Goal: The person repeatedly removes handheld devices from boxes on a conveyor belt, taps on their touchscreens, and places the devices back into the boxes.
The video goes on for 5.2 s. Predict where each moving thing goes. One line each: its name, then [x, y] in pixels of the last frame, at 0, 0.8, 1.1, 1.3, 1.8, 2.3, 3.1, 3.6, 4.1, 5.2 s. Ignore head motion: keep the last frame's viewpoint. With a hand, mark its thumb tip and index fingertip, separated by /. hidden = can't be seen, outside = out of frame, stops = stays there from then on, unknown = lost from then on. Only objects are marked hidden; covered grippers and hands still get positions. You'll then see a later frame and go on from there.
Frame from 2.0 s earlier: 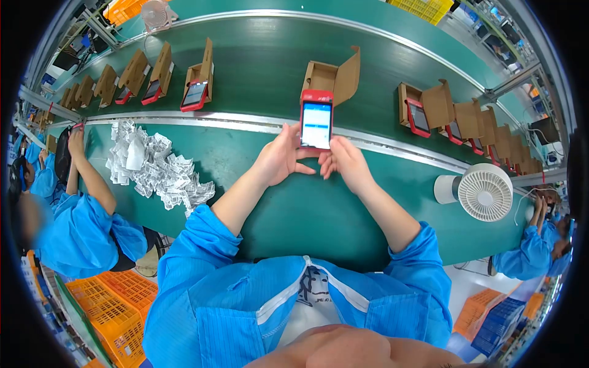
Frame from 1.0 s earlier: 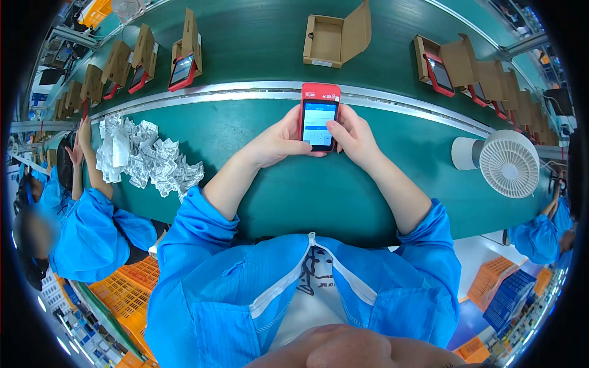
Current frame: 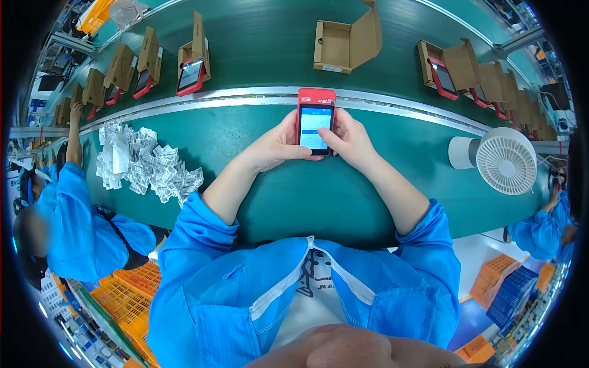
red handheld touchscreen device: [316, 122] [312, 120] [305, 107] [337, 75] [399, 63] stops
red handheld touchscreen device: [190, 77] [190, 77] [190, 77] [190, 77] [190, 77] [190, 77] [240, 90] [304, 112] [306, 118] [310, 122]
left hand: [312, 152]/[317, 106] [298, 133]/[310, 103] [274, 111]/[301, 93] [282, 111]/[308, 97] [292, 117]/[310, 106] [304, 122]/[316, 114] [296, 120]/[306, 115] [274, 102]/[302, 96] [296, 145]/[307, 102] [302, 150]/[311, 106]
right hand: [321, 127]/[322, 119] [339, 115]/[328, 122] [331, 125]/[314, 134] [363, 92]/[341, 104] [332, 92]/[314, 106] [143, 216]/[146, 188] [262, 90]/[258, 108] [324, 120]/[319, 111] [324, 123]/[322, 102] [323, 123]/[321, 112]

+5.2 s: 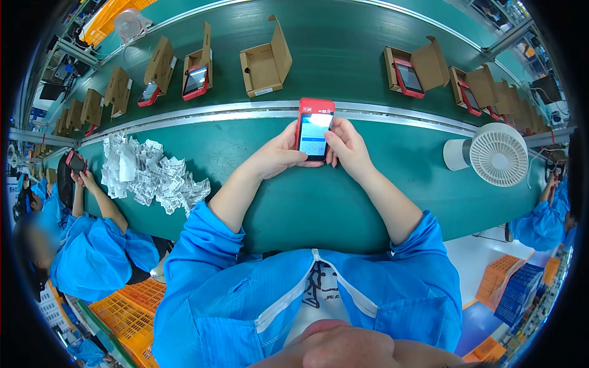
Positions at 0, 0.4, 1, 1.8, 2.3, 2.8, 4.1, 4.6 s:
red handheld touchscreen device: [315, 132] [314, 132] [316, 136] [300, 76] [378, 71] [395, 77] stops
red handheld touchscreen device: [195, 82] [195, 82] [195, 82] [195, 82] [195, 82] [208, 77] [319, 131] [311, 129]
open brown cardboard box: [264, 67] [264, 67] [264, 67] [292, 60] [382, 57] [398, 65] stops
open brown cardboard box: [200, 63] [200, 63] [200, 63] [200, 63] [200, 63] [214, 61] [374, 68] [374, 68]
left hand: [308, 158]/[315, 117] [311, 160]/[317, 117] [310, 160]/[318, 122] [290, 123]/[301, 105] [293, 125]/[303, 112] [299, 162]/[306, 170] [303, 131]/[316, 122] [301, 160]/[311, 120]
right hand: [327, 132]/[324, 123] [321, 136]/[325, 123] [330, 130]/[323, 133] [326, 75]/[322, 88] [384, 87]/[377, 104] [237, 80]/[231, 94] [324, 133]/[323, 135] [322, 137]/[316, 131]

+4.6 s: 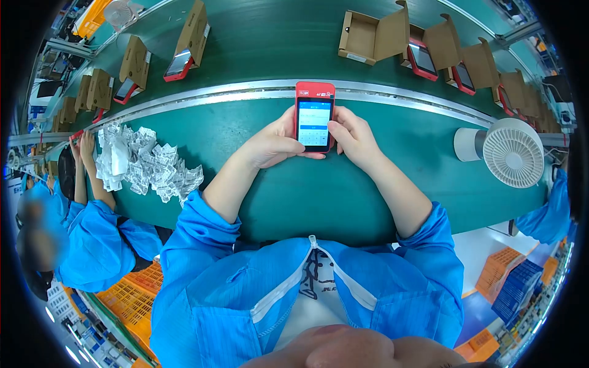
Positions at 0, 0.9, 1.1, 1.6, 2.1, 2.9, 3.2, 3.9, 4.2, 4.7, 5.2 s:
red handheld touchscreen device: [314, 118] [313, 119] [313, 120] [314, 121] [310, 125] [396, 57] [405, 60] stops
red handheld touchscreen device: [179, 65] [179, 65] [179, 65] [179, 65] [179, 65] [179, 65] [179, 65] [256, 48] [355, 53] [296, 104] [313, 122]
open brown cardboard box: [191, 39] [191, 39] [191, 39] [191, 39] [191, 39] [191, 39] [191, 39] [219, 41] [349, 39] [392, 55] [392, 55]
left hand: [303, 149]/[316, 102] [307, 150]/[317, 103] [307, 150]/[315, 102] [311, 150]/[317, 103] [306, 143]/[316, 101] [288, 117]/[310, 95] [290, 116]/[309, 97] [305, 140]/[314, 143] [304, 132]/[318, 129] [261, 90]/[302, 88] [298, 150]/[315, 106]
right hand: [329, 123]/[322, 114] [323, 121]/[324, 121] [322, 121]/[323, 121] [320, 124]/[324, 121] [335, 112]/[327, 120] [420, 72]/[402, 82] [415, 70]/[393, 81] [272, 54]/[261, 65] [375, 66]/[366, 76] [319, 124]/[319, 119] [328, 117]/[321, 125]

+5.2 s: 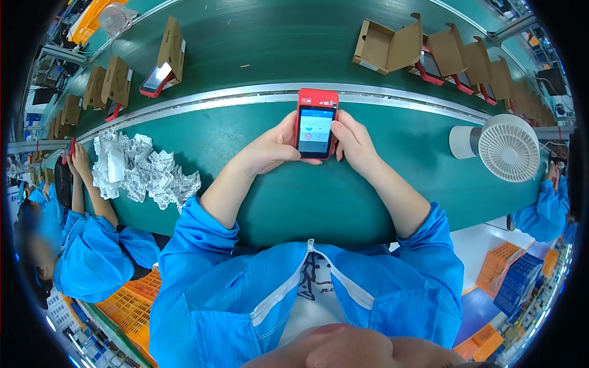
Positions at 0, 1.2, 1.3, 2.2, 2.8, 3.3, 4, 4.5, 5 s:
red handheld touchscreen device: [316, 125] [316, 127] [316, 127] [317, 125] [318, 127] [316, 126] [317, 127] [377, 92] [428, 62]
left hand: [302, 155]/[318, 109] [308, 156]/[315, 108] [307, 156]/[314, 108] [307, 154]/[314, 107] [308, 155]/[315, 107] [306, 156]/[316, 108] [308, 153]/[317, 107] [303, 152]/[331, 118] [307, 147]/[329, 122]
right hand: [333, 120]/[325, 128] [323, 128]/[323, 125] [323, 128]/[323, 125] [323, 128]/[323, 125] [326, 121]/[323, 127] [318, 132]/[324, 128] [326, 124]/[323, 123] [361, 113]/[378, 98] [421, 67]/[441, 67]

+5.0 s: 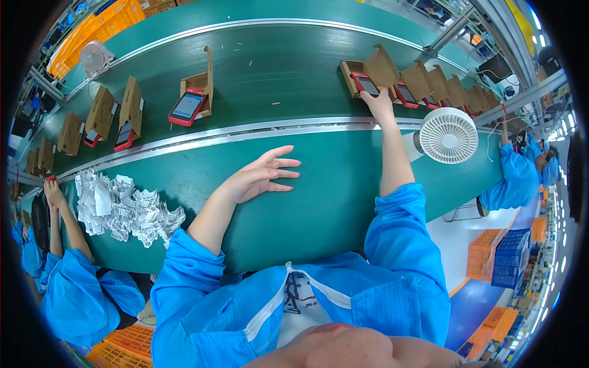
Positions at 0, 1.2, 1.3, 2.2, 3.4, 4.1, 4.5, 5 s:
red handheld touchscreen device: [365, 86] [388, 95] stops
red handheld touchscreen device: [188, 107] [175, 118] [185, 133] [278, 140] [279, 144] [284, 146] [264, 136] [256, 91]
open brown cardboard box: [198, 88] [198, 88] [198, 88] [198, 88] [198, 88] [198, 88] [198, 88] [259, 79]
left hand: [276, 168]/[291, 148] [277, 176]/[292, 163] [261, 155]/[281, 154] [274, 170]/[275, 138] [276, 172]/[276, 139] [279, 175]/[279, 142] [255, 151]/[263, 124] [251, 146]/[258, 123]
right hand: [363, 92]/[381, 88] [211, 127]/[207, 136] [235, 140]/[230, 149] [288, 151]/[282, 142] [282, 153]/[283, 153] [287, 146]/[287, 156] [267, 167]/[282, 133] [253, 102]/[277, 92]

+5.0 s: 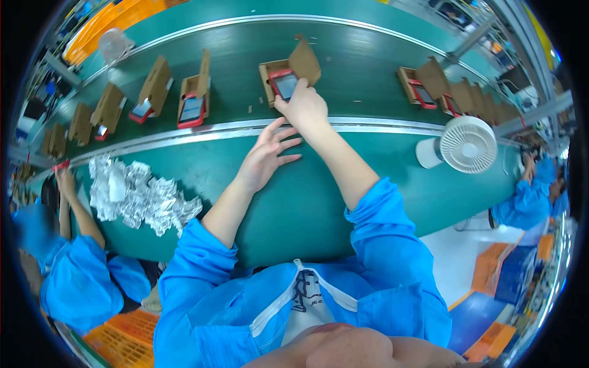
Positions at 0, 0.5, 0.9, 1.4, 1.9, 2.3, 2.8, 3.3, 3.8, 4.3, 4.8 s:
red handheld touchscreen device: [285, 86] [373, 88] [363, 105] stops
red handheld touchscreen device: [190, 110] [190, 110] [190, 110] [194, 113] [255, 157] [288, 149] [325, 145] stops
open brown cardboard box: [288, 75] [377, 77] [361, 93] stops
left hand: [276, 142]/[284, 118] [282, 146]/[289, 125] [294, 176]/[301, 181] [303, 183]/[309, 191] [274, 136]/[292, 135] [266, 127]/[300, 127] [304, 137]/[321, 133] [316, 174]/[320, 135] stops
right hand: [279, 98]/[304, 89] [365, 96]/[389, 95] [228, 126]/[251, 113] [220, 100]/[212, 117] [301, 147]/[290, 161] [320, 143]/[313, 140] [338, 142]/[324, 142] [336, 141]/[324, 142] [327, 153]/[322, 139] [327, 152]/[321, 140] [323, 157]/[320, 141]

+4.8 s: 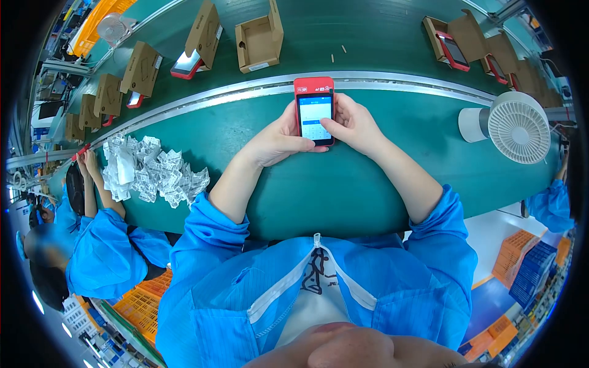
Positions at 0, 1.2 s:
red handheld touchscreen device: [315, 113] [247, 56]
left hand: [315, 144]/[317, 96] [239, 101]/[258, 65]
right hand: [323, 121]/[321, 102] [257, 79]/[279, 64]

